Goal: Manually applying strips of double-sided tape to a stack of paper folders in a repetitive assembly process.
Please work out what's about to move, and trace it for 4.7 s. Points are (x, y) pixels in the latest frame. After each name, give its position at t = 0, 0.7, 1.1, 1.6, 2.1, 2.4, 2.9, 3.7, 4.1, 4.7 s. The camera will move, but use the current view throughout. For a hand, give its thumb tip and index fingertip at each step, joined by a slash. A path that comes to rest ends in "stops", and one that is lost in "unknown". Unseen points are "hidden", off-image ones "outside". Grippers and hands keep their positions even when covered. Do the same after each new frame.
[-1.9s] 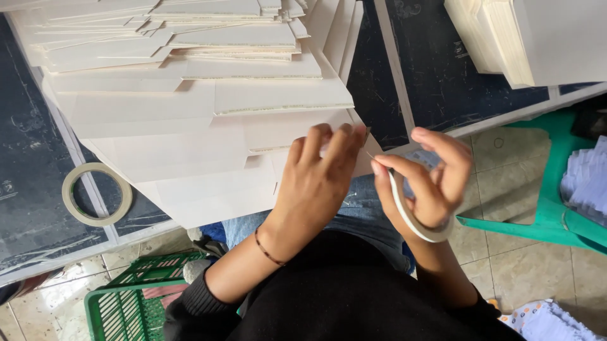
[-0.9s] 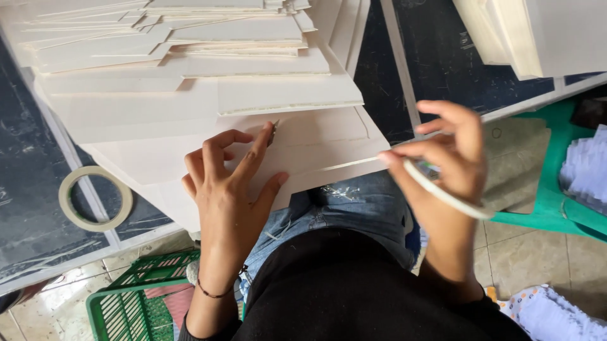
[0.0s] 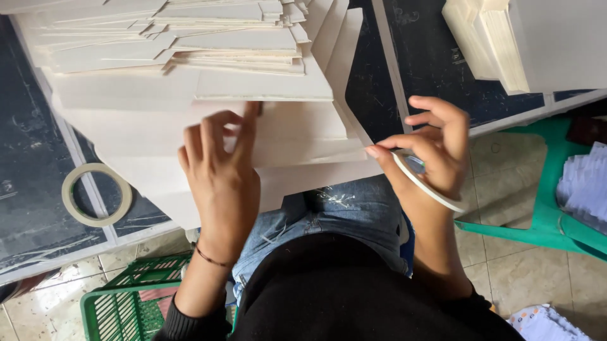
white double-sided tape roll: (427, 181) (423, 183) (418, 207) (362, 218) (436, 204) (449, 198) (440, 196) (421, 216) (356, 215) (449, 200)
small metal blade: (259, 108) (322, 156) (362, 145) (259, 141) (256, 143) (309, 139) (281, 125) (347, 152) (270, 149) (284, 143)
white paper folder: (228, 152) (229, 163) (227, 163) (209, 128) (209, 128) (209, 128) hidden hidden hidden hidden
white paper folder: hidden hidden (241, 169) (241, 169) (241, 169) (241, 169) (238, 153) (219, 169) (202, 128) (202, 128)
left hand: (221, 162)/(253, 100) (302, 179)/(315, 146) (336, 177)/(357, 150) (277, 184)/(257, 134) (286, 187)/(253, 134) (318, 180)/(309, 134) (233, 166)/(274, 118) (312, 160)/(347, 143) (269, 182)/(268, 143) (292, 186)/(282, 137)
right hand: (367, 141)/(380, 147) (371, 150)/(377, 156) (366, 165)/(373, 170) (301, 196)/(306, 196) (382, 166)/(396, 167) (391, 164)/(408, 171) (375, 158)/(397, 159) (375, 176)/(375, 171) (296, 190)/(303, 192) (389, 162)/(402, 167)

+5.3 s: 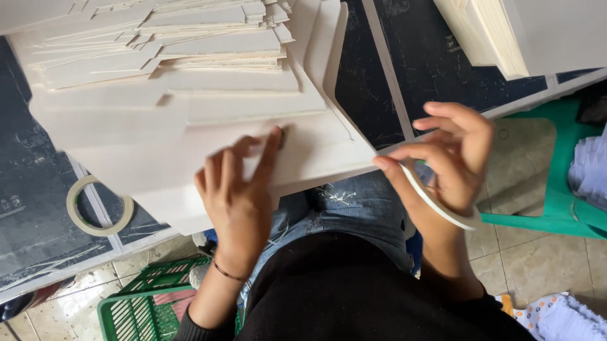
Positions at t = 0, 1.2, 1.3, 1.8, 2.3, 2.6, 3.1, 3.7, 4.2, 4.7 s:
white double-sided tape roll: (439, 194) (408, 215) (412, 220) (349, 216) (446, 195) (438, 192) (415, 186) (416, 214) (344, 215) (444, 196)
small metal blade: (282, 137) hidden hidden (265, 148) (272, 146) (323, 141) (256, 120) (362, 149) (247, 145) (265, 150)
white paper folder: (228, 166) (203, 177) (205, 179) (196, 138) (196, 138) (196, 138) hidden hidden hidden hidden
white paper folder: hidden (231, 177) (231, 177) (231, 177) (231, 177) (231, 177) (220, 163) (213, 178) (202, 142) (202, 142)
left hand: (247, 159)/(276, 128) (344, 169)/(363, 149) (336, 172)/(353, 152) (268, 188)/(260, 142) (278, 188)/(268, 141) (327, 176)/(318, 134) (212, 174)/(249, 116) (335, 170)/(359, 138) (275, 187)/(241, 139) (282, 189)/(260, 144)
right hand: (374, 157)/(392, 159) (365, 171)/(370, 172) (364, 173)/(368, 167) (290, 190)/(289, 189) (387, 160)/(401, 163) (384, 160)/(397, 168) (357, 152)/(373, 156) (372, 176)/(374, 174) (286, 191)/(293, 191) (387, 159)/(399, 164)

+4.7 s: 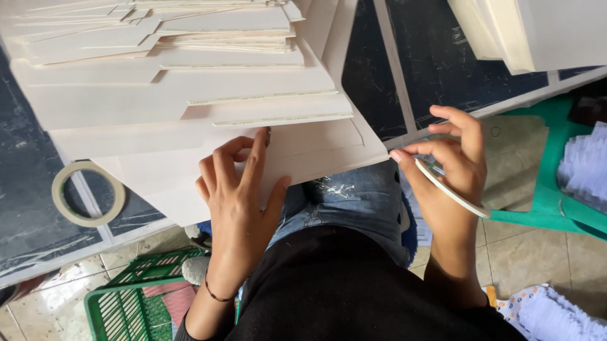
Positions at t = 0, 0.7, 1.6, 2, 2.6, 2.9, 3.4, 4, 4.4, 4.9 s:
white double-sided tape roll: (451, 188) (434, 181) (422, 184) (424, 180) (370, 206) (352, 205) (450, 183) (444, 179) (424, 174) (417, 186)
small metal blade: (267, 138) (253, 115) (361, 149) (342, 142) (273, 137) (264, 137) (279, 135) (284, 116) (345, 138) (357, 137)
white paper folder: (242, 169) (221, 154) (214, 163) (214, 167) (196, 126) (196, 126) (196, 126) hidden hidden hidden
white paper folder: hidden hidden (237, 166) (237, 166) (237, 166) (237, 166) (237, 166) (232, 152) (220, 169) (208, 162)
left hand: (285, 179)/(264, 131) (218, 167)/(245, 106) (333, 170)/(355, 143) (323, 163)/(335, 134) (277, 170)/(273, 130) (275, 178)/(260, 130) (290, 178)/(276, 128) (242, 147)/(277, 108) (305, 165)/(344, 129) (331, 155)/(357, 127)
right hand: (394, 150)/(406, 154) (382, 139)/(396, 144) (377, 141)/(375, 141) (379, 136)/(378, 139) (310, 185)/(310, 183) (289, 181)/(296, 181) (393, 149)/(405, 153) (385, 141)/(399, 143) (382, 133)/(378, 137) (380, 141)/(375, 142)

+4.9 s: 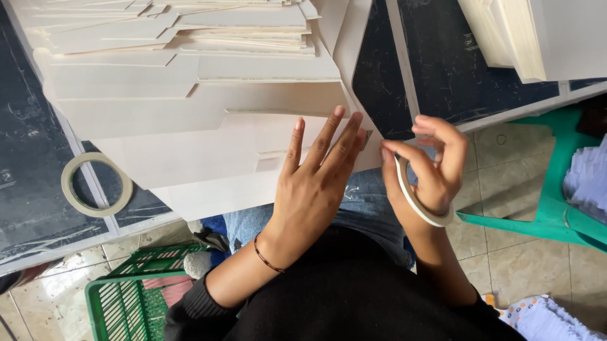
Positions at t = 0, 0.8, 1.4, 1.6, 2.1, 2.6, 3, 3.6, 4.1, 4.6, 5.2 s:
white double-sided tape roll: (424, 189) (371, 211) (357, 205) (359, 209) (454, 191) (458, 192) (441, 175) (424, 203) (362, 203) (456, 188) (444, 185)
small metal blade: (366, 138) (275, 138) (273, 137) (272, 131) (279, 132) (302, 129) (334, 141) (349, 142) (274, 134) (306, 140) (286, 110)
white paper folder: (218, 156) (217, 113) (217, 112) (215, 113) (213, 116) hidden hidden hidden hidden hidden hidden
white paper folder: (218, 196) (218, 196) (218, 196) (218, 196) (218, 196) (242, 152) (221, 162) (215, 160) (214, 115) (214, 115) hidden
white paper folder: hidden hidden hidden hidden hidden hidden hidden (244, 159) (244, 159) (244, 159) (234, 145)
left hand: (339, 155)/(367, 128) (264, 161)/(270, 133) (281, 171)/(272, 130) (288, 172)/(269, 125) (296, 173)/(277, 126) (261, 161)/(296, 119) (304, 166)/(330, 131) (315, 168)/(352, 134) (289, 178)/(271, 129) (310, 174)/(304, 133) (240, 151)/(280, 100)
right hand: (389, 143)/(384, 144) (315, 183)/(316, 182) (295, 182)/(301, 183) (296, 184)/(298, 179) (396, 154)/(410, 160) (396, 150)/(412, 153) (391, 131)/(403, 115) (377, 166)/(377, 156) (303, 181)/(305, 179) (399, 153)/(408, 158) (386, 143)/(395, 150)

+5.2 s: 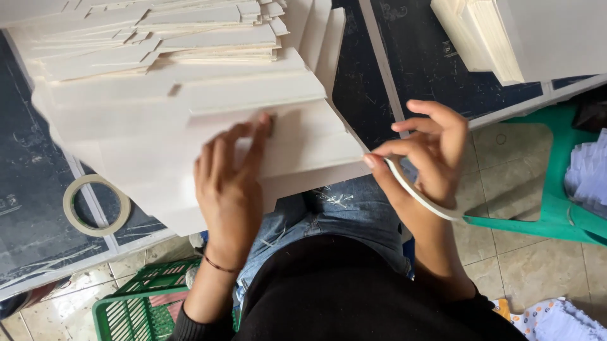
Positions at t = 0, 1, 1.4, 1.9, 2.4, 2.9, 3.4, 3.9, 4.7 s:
white double-sided tape roll: (425, 189) (359, 216) (347, 220) (436, 194) (425, 187) (414, 179) (402, 199) (398, 205) (348, 222)
small metal blade: (271, 125) (267, 147) (264, 151) (311, 144) (271, 123) (322, 153) (349, 142) (318, 146) (267, 152)
white paper folder: (223, 161) (200, 134) (200, 134) (200, 134) hidden hidden hidden hidden hidden
white paper folder: hidden (231, 175) (231, 175) (231, 175) (220, 167) (218, 167) (211, 169) (204, 169) (195, 133)
left hand: (231, 166)/(264, 116) (266, 179)/(265, 140) (273, 190)/(260, 144) (312, 183)/(308, 136) (228, 166)/(263, 115) (303, 176)/(316, 145) (333, 170)/(341, 137) (324, 169)/(337, 149) (276, 190)/(264, 145)
right hand: (367, 151)/(377, 157) (299, 200)/(298, 195) (287, 192)/(285, 186) (381, 161)/(391, 168) (365, 150)/(378, 152) (366, 143)/(367, 146) (359, 156)/(360, 157) (356, 162)/(357, 161) (285, 196)/(285, 191)

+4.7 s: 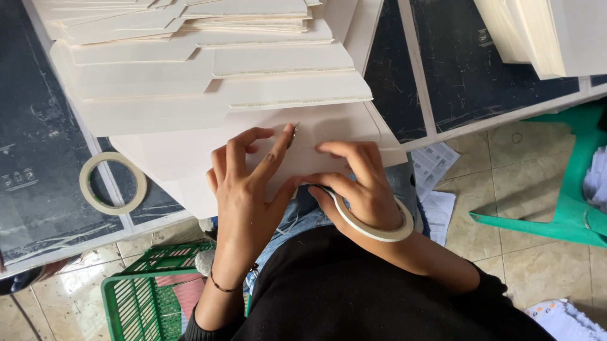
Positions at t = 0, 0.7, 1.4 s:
white double-sided tape roll: (373, 213) (468, 188) (463, 173)
small metal blade: (292, 136) (354, 132) (306, 117)
white paper folder: (256, 156) (256, 156) (239, 142)
left hand: (298, 176)/(290, 129) (351, 171)/(351, 126) (319, 174)/(304, 109)
right hand: (308, 183)/(308, 178) (409, 152)/(421, 159) (399, 136)/(414, 143)

